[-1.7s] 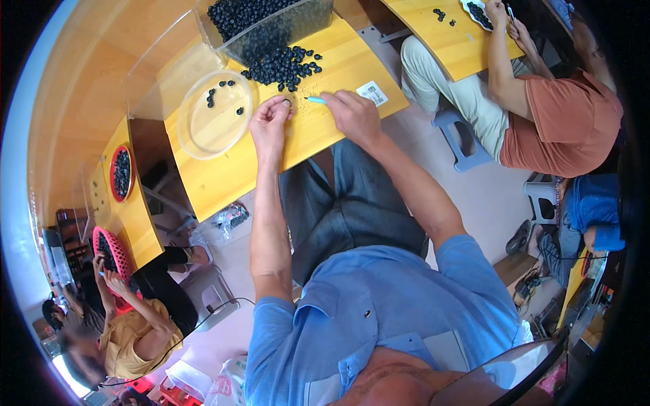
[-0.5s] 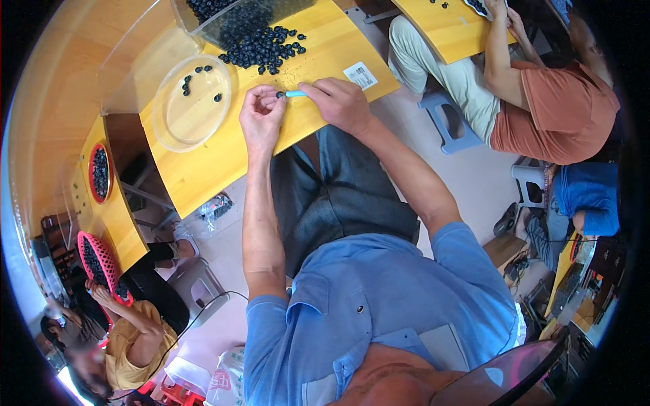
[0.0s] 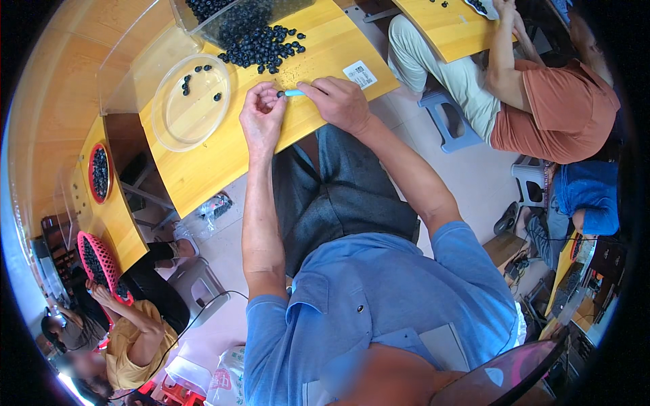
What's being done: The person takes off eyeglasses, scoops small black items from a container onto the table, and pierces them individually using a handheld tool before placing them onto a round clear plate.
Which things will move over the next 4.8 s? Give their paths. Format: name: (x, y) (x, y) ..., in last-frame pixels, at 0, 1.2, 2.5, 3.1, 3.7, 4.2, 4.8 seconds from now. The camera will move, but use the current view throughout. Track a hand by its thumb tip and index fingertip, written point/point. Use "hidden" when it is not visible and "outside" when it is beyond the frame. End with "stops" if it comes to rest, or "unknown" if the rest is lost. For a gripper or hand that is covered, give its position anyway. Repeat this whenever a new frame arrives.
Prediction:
light blue piercing tool: (296, 92) (300, 83) (299, 88) (299, 90) (298, 89) (302, 82) (308, 80)
small black bead: (280, 93) hidden (189, 91) stops
small black bead: hidden (260, 67) (284, 89) (285, 90) (284, 89) (267, 90) hidden
left hand: (284, 98)/(272, 85) (259, 70)/(258, 63) (286, 93)/(278, 85) (288, 94)/(280, 82) (287, 92)/(274, 83) (266, 93)/(261, 87) (345, 179)/(326, 207)
right hand: (313, 97)/(303, 86) (317, 88)/(310, 80) (315, 92)/(306, 83) (317, 93)/(307, 85) (316, 94)/(305, 84) (320, 86)/(310, 76) (326, 87)/(315, 76)

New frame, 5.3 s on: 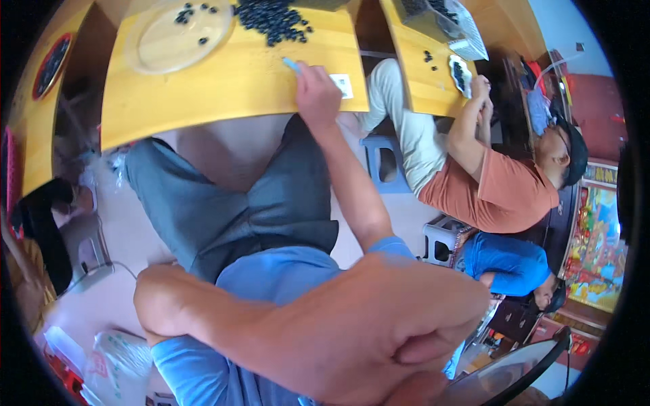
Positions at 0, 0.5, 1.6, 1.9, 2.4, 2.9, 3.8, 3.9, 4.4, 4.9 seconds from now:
light blue piercing tool: (292, 66) (295, 64) (295, 63) (295, 62) (296, 60) (323, 59) (331, 63) (334, 63) (328, 61) (324, 59)
left hand: (437, 350)/(434, 339) (316, 339)/(268, 345) (305, 208)/(286, 222) (307, 208)/(288, 222) (275, 189)/(268, 189) (162, 102)/(152, 118) (154, 80)/(137, 72) (157, 79)/(140, 70) (154, 82)/(137, 73) (149, 82)/(134, 73)
right hand: (303, 76)/(301, 65) (303, 73)/(304, 63) (303, 71)/(303, 62) (302, 71)/(302, 63) (303, 69)/(302, 62) (326, 66)/(327, 61) (335, 70)/(336, 68) (337, 70)/(337, 68) (333, 70)/(335, 67) (333, 69)/(332, 66)

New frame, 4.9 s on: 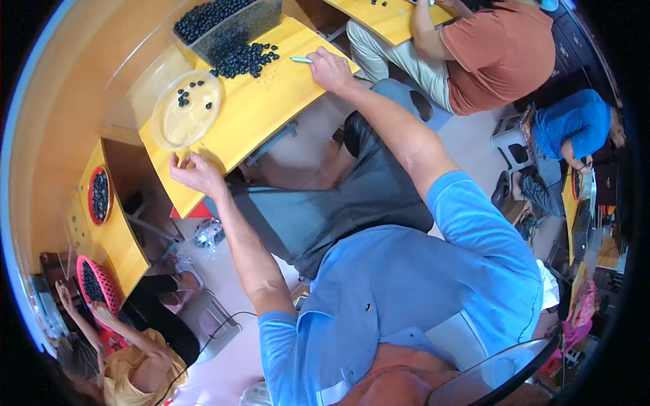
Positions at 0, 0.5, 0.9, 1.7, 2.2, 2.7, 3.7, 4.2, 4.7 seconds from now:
light blue piercing tool: (303, 60) (303, 61) (309, 60) (317, 64) (303, 72) (307, 68) (270, 87) (269, 88) (270, 83)
left hand: (191, 153)/(175, 154) (192, 148)/(177, 153) (198, 147)/(180, 149) (207, 155)/(209, 165) (257, 80)/(245, 91) (254, 90)/(248, 89) (260, 96)/(251, 88) (260, 97)/(247, 89) (254, 96)/(249, 90)
right hand: (314, 62)/(312, 61) (315, 63)/(313, 62) (318, 64)/(315, 60) (323, 67)/(318, 62) (314, 74)/(313, 70) (315, 69)/(313, 65) (286, 88)/(278, 80) (285, 91)/(277, 81) (288, 85)/(277, 77)

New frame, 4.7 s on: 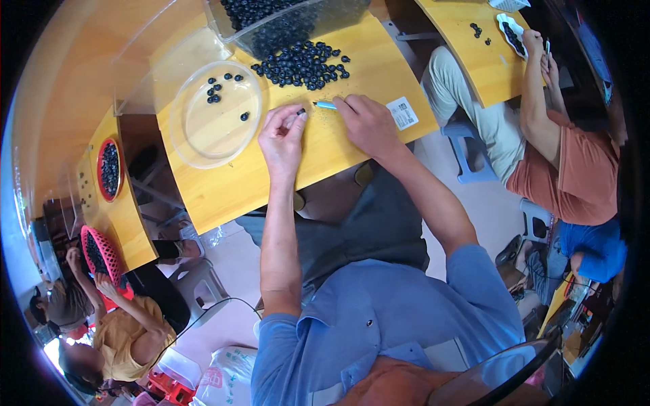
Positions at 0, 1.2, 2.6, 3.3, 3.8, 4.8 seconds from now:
left hand: (303, 117)/(299, 108) (292, 92)/(292, 81) (304, 114)/(302, 105) (308, 114)/(297, 102) (312, 114)/(299, 100) (250, 100)/(249, 89)

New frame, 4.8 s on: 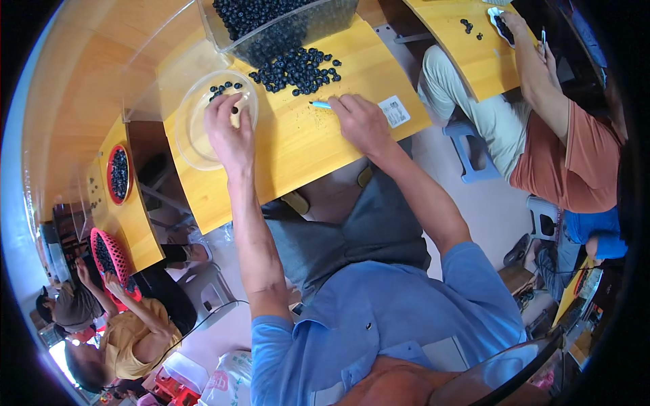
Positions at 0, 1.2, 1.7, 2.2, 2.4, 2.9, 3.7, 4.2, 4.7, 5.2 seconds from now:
small black bead: hidden (286, 110) (295, 117) (289, 114) (293, 113) (301, 115) (293, 115) hidden hidden hidden
small black bead: hidden hidden hidden hidden hidden hidden hidden hidden (296, 92) (295, 115)
left hand: (245, 106)/(242, 96) (288, 114)/(283, 106) (298, 121)/(297, 109) (293, 116)/(288, 107) (296, 117)/(289, 109) (304, 118)/(290, 104) (296, 119)/(288, 112) (286, 94)/(287, 87) (300, 96)/(299, 87) (299, 117)/(294, 108)

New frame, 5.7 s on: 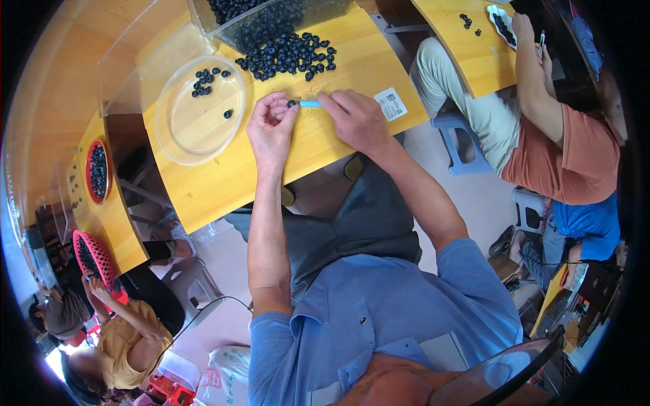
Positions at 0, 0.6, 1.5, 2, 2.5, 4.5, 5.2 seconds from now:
small black bead: hidden hidden hidden (277, 75) (281, 100) (294, 103) (293, 104)
left hand: (296, 107)/(285, 94) (300, 109)/(287, 94) (248, 88)/(248, 76) (269, 79)/(274, 72) (281, 103)/(277, 97) (295, 108)/(290, 103) (295, 109)/(289, 103)

